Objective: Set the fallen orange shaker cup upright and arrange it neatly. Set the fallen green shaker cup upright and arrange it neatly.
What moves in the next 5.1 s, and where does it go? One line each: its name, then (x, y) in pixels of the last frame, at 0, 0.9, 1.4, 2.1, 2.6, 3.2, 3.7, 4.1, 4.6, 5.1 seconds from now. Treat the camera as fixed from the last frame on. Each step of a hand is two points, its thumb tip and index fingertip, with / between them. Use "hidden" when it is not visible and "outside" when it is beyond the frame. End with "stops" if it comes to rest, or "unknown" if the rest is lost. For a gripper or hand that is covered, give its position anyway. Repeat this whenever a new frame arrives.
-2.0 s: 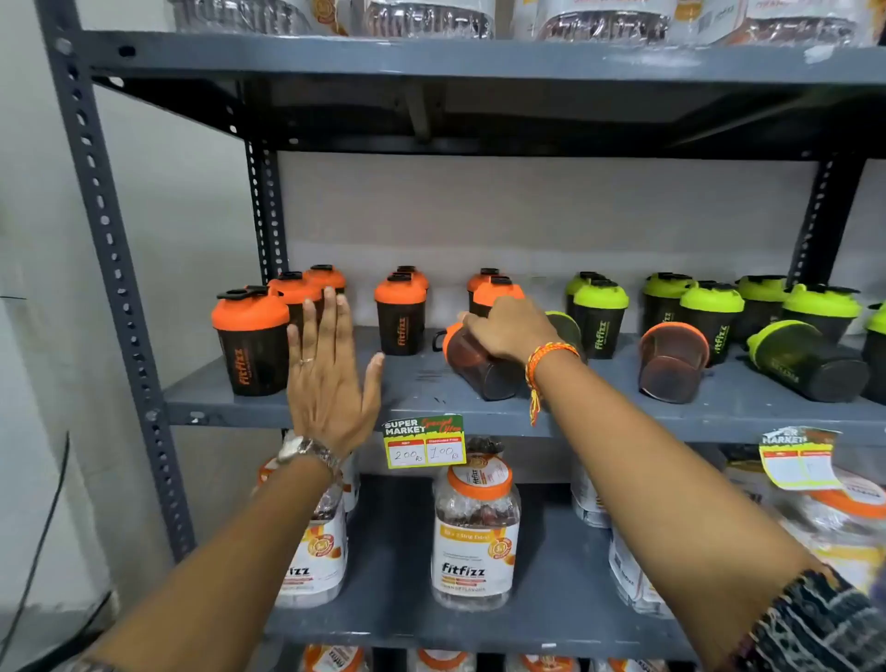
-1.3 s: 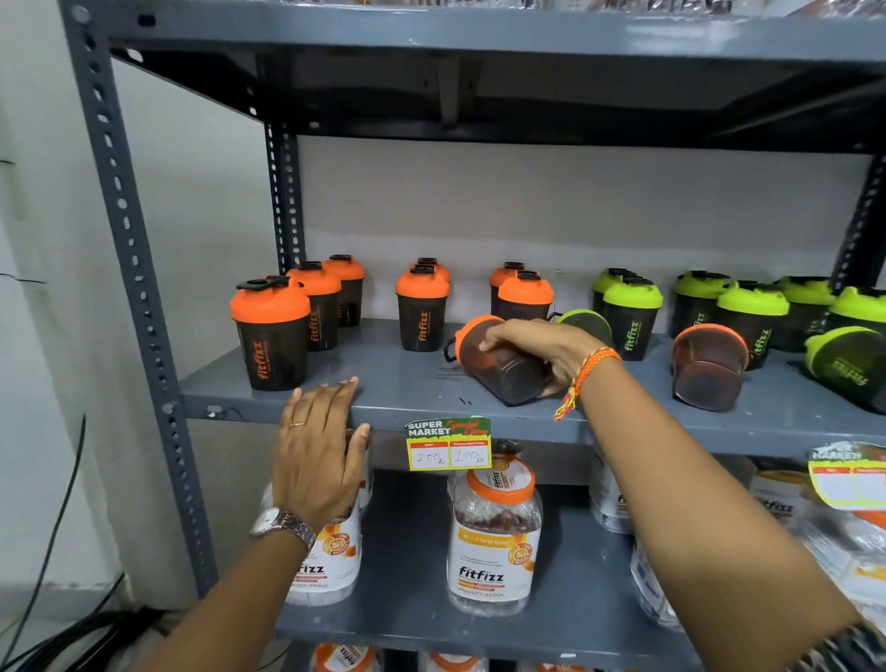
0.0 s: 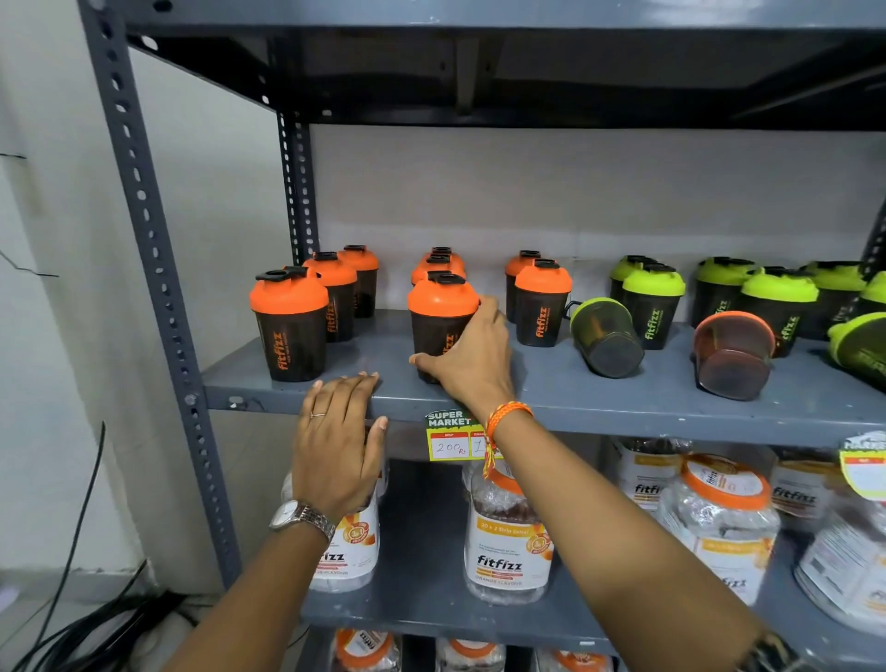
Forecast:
black shaker cup with green lid: (606, 337) (606, 337) (622, 333) (691, 302) (685, 327) stops
black shaker cup with orange lid: (732, 355) (732, 355) (732, 355) (732, 355) (732, 355) (732, 355) (732, 355) (750, 363) (775, 341) (790, 257)
left hand: (380, 417)/(373, 379) (560, 415)/(539, 364) (609, 438)/(577, 398) (611, 441)/(577, 397) (612, 445)/(576, 397) (612, 451)/(579, 395) (609, 447)/(574, 402) (611, 445)/(575, 401) (609, 447)/(576, 402) (598, 447)/(571, 398)
right hand: (410, 356)/(472, 304) (601, 301)/(638, 327) (612, 319)/(619, 329) (660, 320)/(678, 313) (647, 353)/(726, 329) (644, 374)/(731, 339) (818, 318)/(869, 349) (778, 326)/(793, 363) (822, 323)/(808, 343) (830, 282)/(800, 261)

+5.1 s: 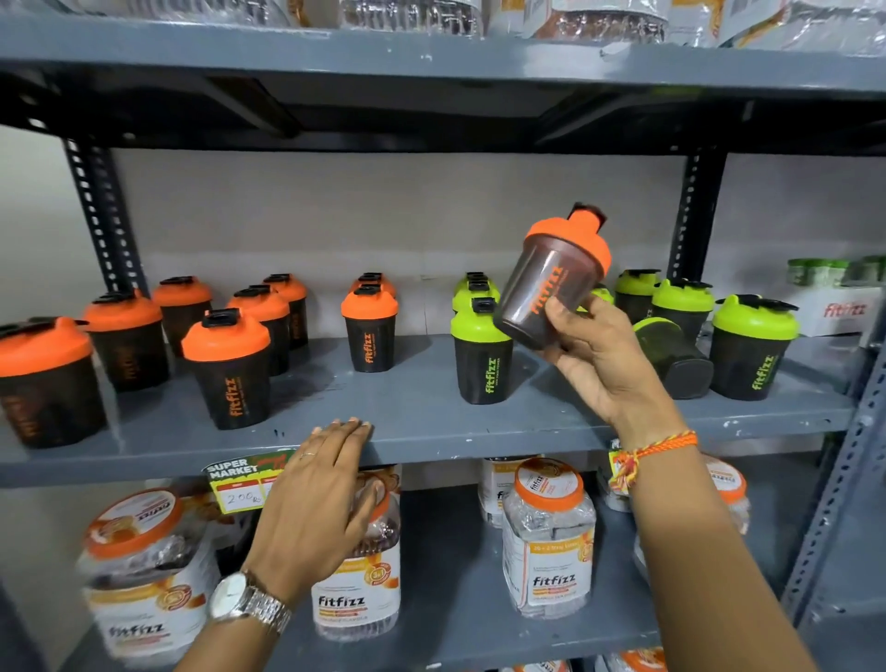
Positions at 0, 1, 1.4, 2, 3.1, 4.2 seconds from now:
black shaker cup with orange lid: (552, 278) (354, 360) stops
black shaker cup with green lid: (674, 358) (674, 358) (674, 358) (674, 358) (653, 360) (619, 346)
left hand: (373, 483)/(363, 431) (366, 481)/(357, 419) (369, 487)/(358, 422) (479, 463)/(465, 426) (498, 455)/(478, 418) (499, 455)/(480, 418)
right hand: (545, 309)/(539, 287) (366, 404)/(361, 355) (388, 401)/(382, 348) (633, 360)/(639, 334) (663, 348)/(655, 367) (628, 396)/(616, 353)

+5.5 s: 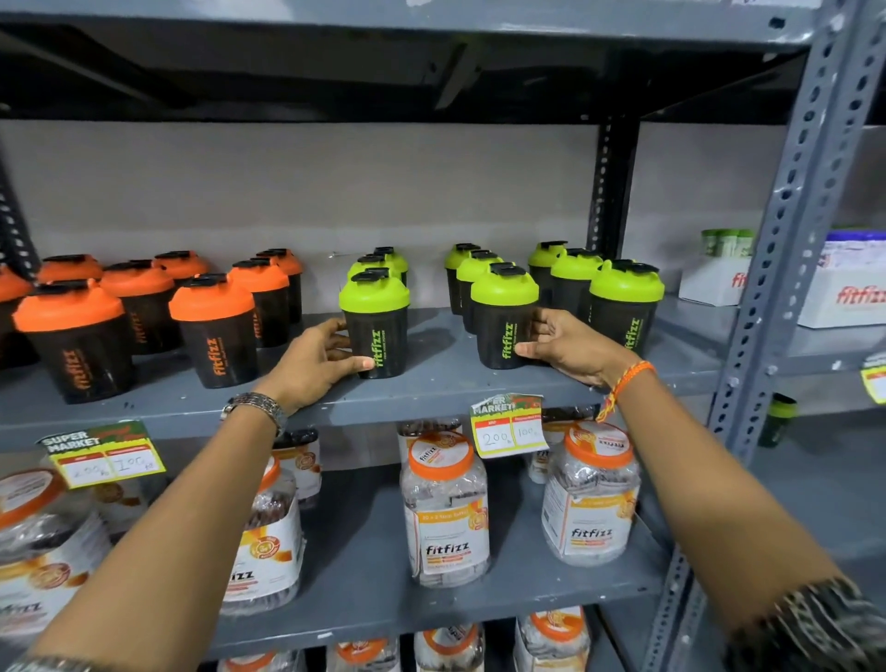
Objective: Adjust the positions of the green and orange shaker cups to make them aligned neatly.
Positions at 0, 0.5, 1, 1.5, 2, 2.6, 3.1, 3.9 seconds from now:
left hand: (371, 366)/(365, 330) (370, 367)/(364, 328) (371, 368)/(364, 328) (312, 368)/(305, 314) (9, 361)/outside (72, 381)/(81, 337) stops
right hand: (516, 354)/(508, 323) (515, 355)/(509, 325) (514, 357)/(509, 327) (516, 338)/(557, 275) (258, 364)/(280, 307) (232, 346)/(235, 324) (227, 352)/(241, 327) (224, 354)/(246, 329)

